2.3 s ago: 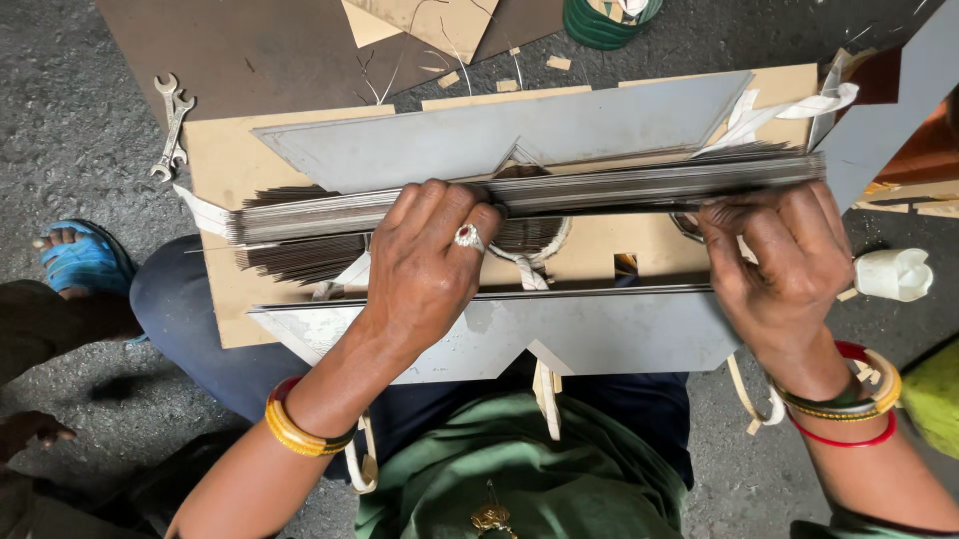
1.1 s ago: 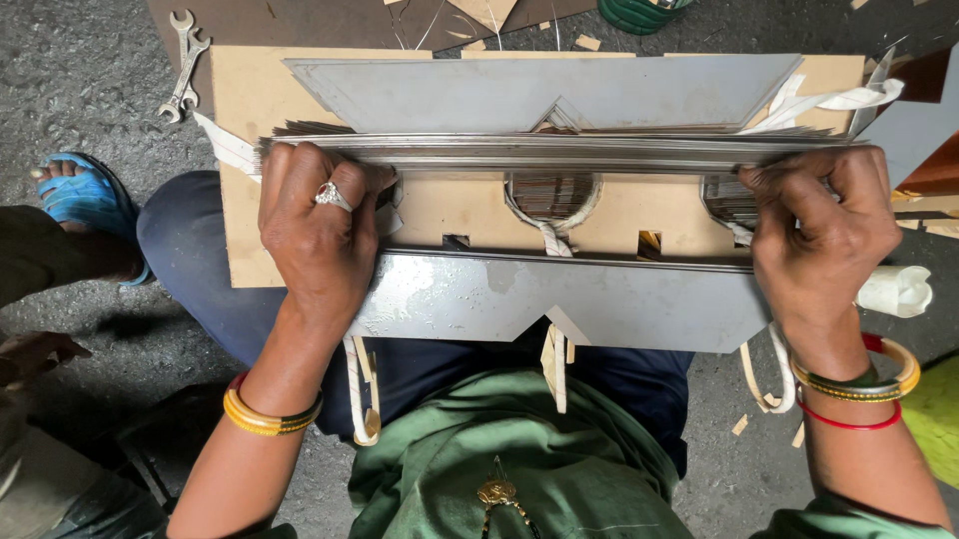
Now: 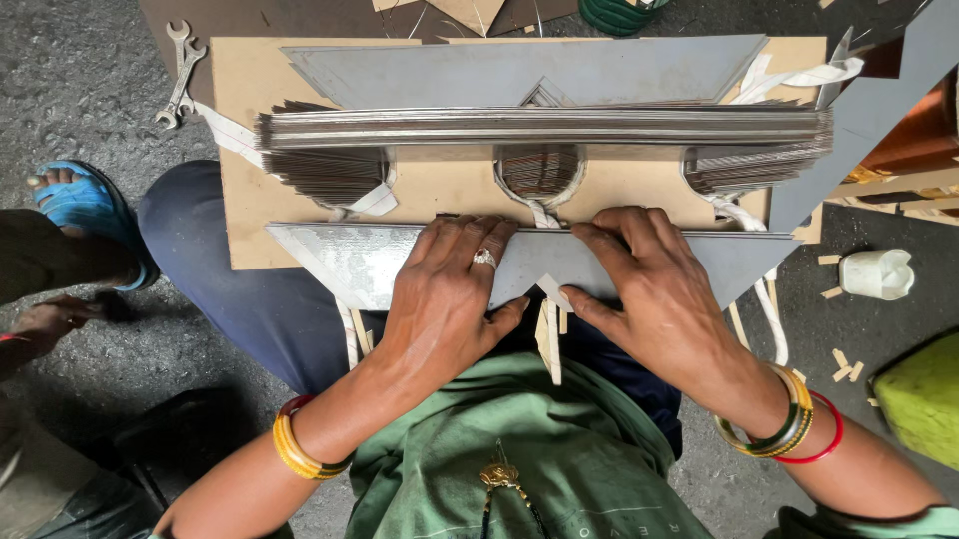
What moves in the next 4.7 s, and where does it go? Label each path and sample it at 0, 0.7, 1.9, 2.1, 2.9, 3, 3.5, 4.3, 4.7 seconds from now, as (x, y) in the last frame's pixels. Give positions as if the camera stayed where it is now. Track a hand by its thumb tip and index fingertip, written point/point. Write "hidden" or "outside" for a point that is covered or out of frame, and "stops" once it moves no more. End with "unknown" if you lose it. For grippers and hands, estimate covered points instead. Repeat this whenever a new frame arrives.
thin grey notched steel lamination: (545, 255) (556, 271) (588, 148) (581, 146) (559, 147) (553, 149) (544, 149) hidden hidden
left hand: (519, 302)/(502, 232) (438, 283)/(458, 251) (515, 167)/(522, 146) (509, 166)/(515, 154) (406, 165)/(399, 170) (396, 170)/(401, 169) (390, 184)/(399, 171) (507, 308)/(490, 234) (513, 312)/(496, 230)
right hand: (570, 295)/(582, 228) (704, 298)/(683, 264) (858, 183)/(834, 153) (843, 187)/(822, 162) (813, 189)/(790, 168) (810, 186)/(782, 167) (798, 185)/(767, 168) (555, 302)/(569, 226) (569, 292)/(581, 221)

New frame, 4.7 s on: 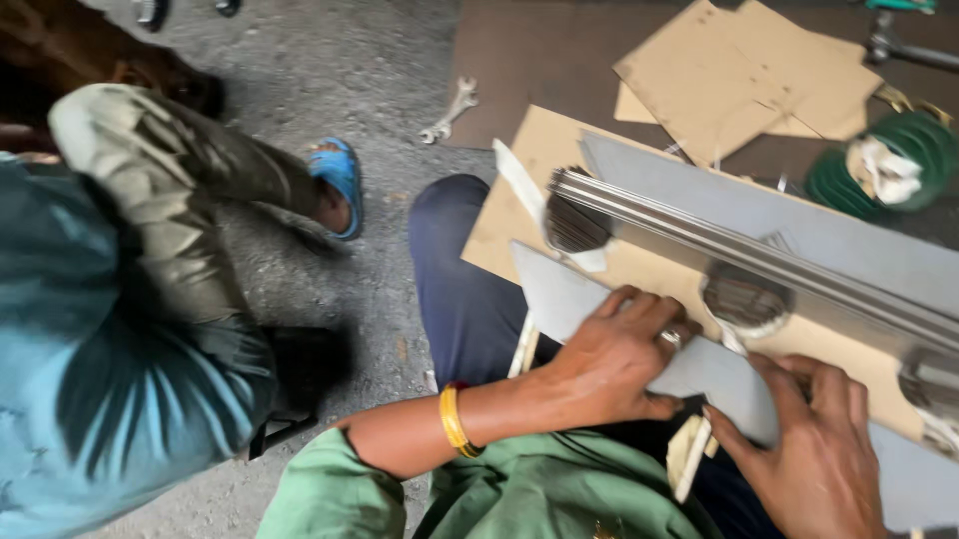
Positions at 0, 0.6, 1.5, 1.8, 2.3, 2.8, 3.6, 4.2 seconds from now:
thin grey notched steel lamination: (704, 370) (710, 376) (701, 366) (714, 287) (738, 282) (732, 280) (730, 291) (731, 293)
left hand: (669, 409)/(688, 331) (669, 404)/(680, 338) (528, 247)/(541, 233) (519, 190)/(524, 177) (506, 201)/(506, 203) (618, 243)/(626, 228) (613, 248)/(623, 235) (611, 253)/(622, 238)
right hand: (720, 421)/(764, 362) (713, 416)/(757, 361) (810, 483)/(814, 460) (820, 386)/(820, 367) (830, 340)/(861, 335) (834, 324)/(870, 329) (840, 345)/(866, 347) (844, 341)/(868, 344)

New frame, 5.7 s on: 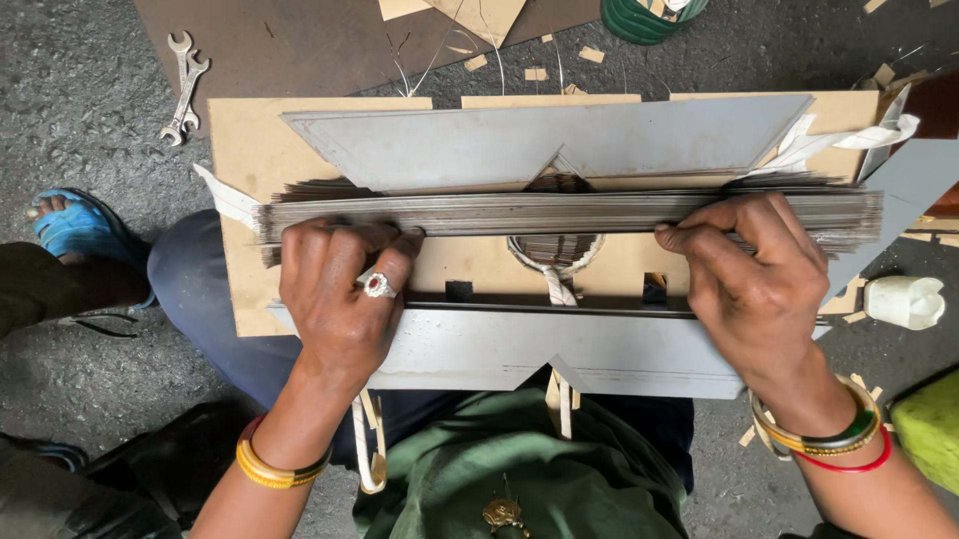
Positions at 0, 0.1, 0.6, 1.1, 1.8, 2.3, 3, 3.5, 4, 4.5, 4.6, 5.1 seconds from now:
thin grey notched steel lamination: (551, 337) (551, 337) (551, 337) (551, 337) (550, 334) (551, 335) (557, 352) (549, 372) (615, 272) (624, 253) (630, 249) (583, 231)
left hand: (409, 246)/(406, 250) (414, 245)/(410, 246) (417, 240)/(420, 252) (486, 326)/(486, 269) (530, 379)/(522, 301) (529, 384)/(523, 300) (531, 385)/(526, 315) (482, 371)/(513, 343) (536, 281)/(579, 245) (567, 255)/(627, 219) (571, 262)/(614, 223) (533, 256)/(540, 235)
right hand: (690, 237)/(672, 234) (689, 232)/(672, 229) (683, 231)/(670, 229) (625, 316)/(630, 261) (572, 372)/(596, 303) (577, 375)/(595, 303) (578, 399)/(609, 324) (633, 392)/(620, 362) (929, 254)/(900, 243) outside/(947, 237) outside/(946, 237) (894, 265)/(873, 253)

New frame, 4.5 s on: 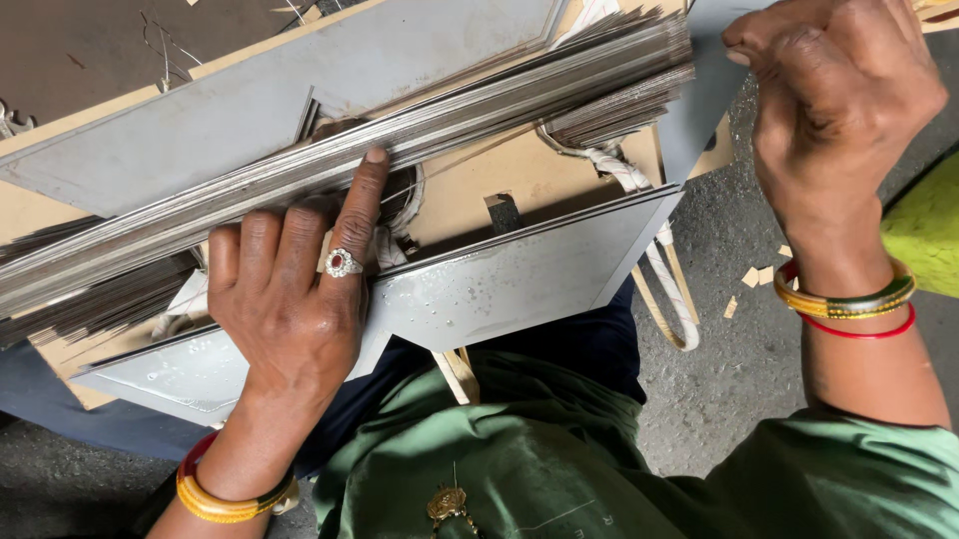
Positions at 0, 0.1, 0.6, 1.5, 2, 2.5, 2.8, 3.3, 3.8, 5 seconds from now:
thin grey notched steel lamination: (412, 183) (413, 175) (389, 170) (377, 164) (390, 168) (404, 172) (369, 165) (371, 168) (366, 171) hidden
left hand: (340, 208)/(368, 144) (337, 216)/(349, 155) (283, 225)/(265, 200) (276, 215)/(252, 219) unknown
right hand: (810, 43)/(782, 31) (810, 44)/(782, 31) (763, 85)/(737, 80) (740, 95)/(716, 80) unknown

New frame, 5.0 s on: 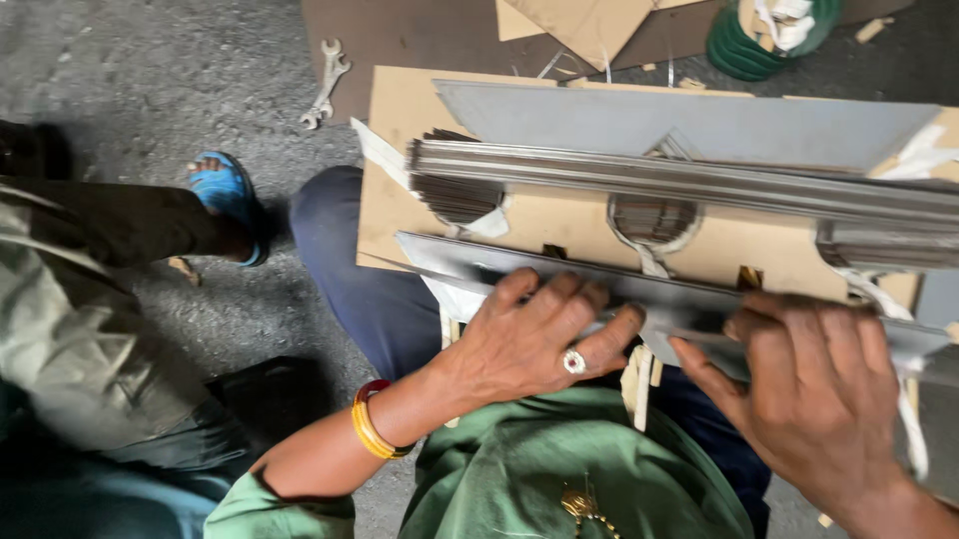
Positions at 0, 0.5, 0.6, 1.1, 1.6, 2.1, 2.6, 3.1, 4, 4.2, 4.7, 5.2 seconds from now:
thin grey notched steel lamination: (644, 304) (620, 232) (616, 206) (614, 195) (611, 199) (610, 200) (606, 207) (626, 195) (631, 197) (637, 196) (657, 202) (663, 200)
left hand: (602, 341)/(617, 299) (383, 190)/(379, 178) (376, 178)/(377, 160) (380, 175)/(376, 160) (379, 170)/(374, 157) (375, 174)/(369, 159) (360, 167)/(348, 161) (372, 182)/(374, 182) (456, 195)/(454, 171) (481, 186)/(482, 170) (491, 202)/(504, 183) (512, 198)/(511, 196)
right hand: (694, 351)/(748, 330) (719, 276)/(719, 254) (713, 260)/(720, 239) (699, 230)/(703, 212) (700, 233)/(704, 214) (709, 230)/(705, 213) (720, 254)/(701, 222) (709, 200)/(717, 183) (736, 202)/(732, 197) (785, 215)/(753, 195) (804, 223)/(780, 215) (801, 218)/(783, 213)

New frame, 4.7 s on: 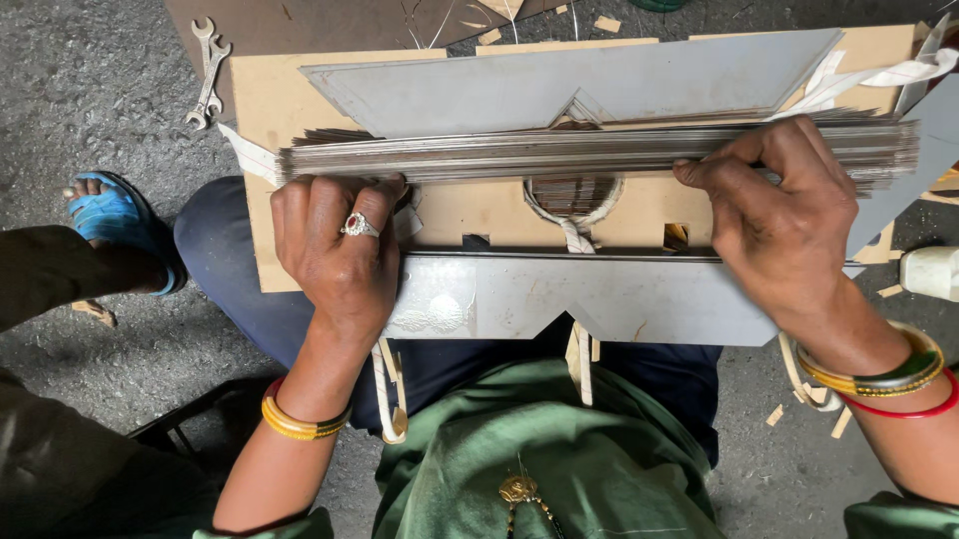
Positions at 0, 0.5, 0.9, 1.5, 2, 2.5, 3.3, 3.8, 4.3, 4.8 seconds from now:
thin grey notched steel lamination: (566, 174) (573, 171) (571, 170) (558, 153) hidden hidden hidden hidden hidden hidden
thin grey notched steel lamination: (566, 286) (566, 286) (566, 286) (566, 286) (566, 286) (574, 287) (573, 291) (591, 299) (641, 188) (644, 209)
left hand: (387, 201)/(394, 181) (409, 195)/(406, 193) (424, 197)/(414, 197) (439, 189)/(392, 187) (554, 346)/(543, 254) (555, 333)/(537, 258) (558, 336)/(535, 254) (517, 312)/(529, 294) (621, 205)/(679, 173) (635, 210)/(698, 173)
right hand: (716, 176)/(690, 171) (711, 171)/(693, 169) (706, 166)/(698, 172) (740, 170)/(716, 148) (622, 331)/(632, 257) (605, 329)/(632, 263) (614, 327)/(627, 274) (725, 331)/(740, 294) outside outside

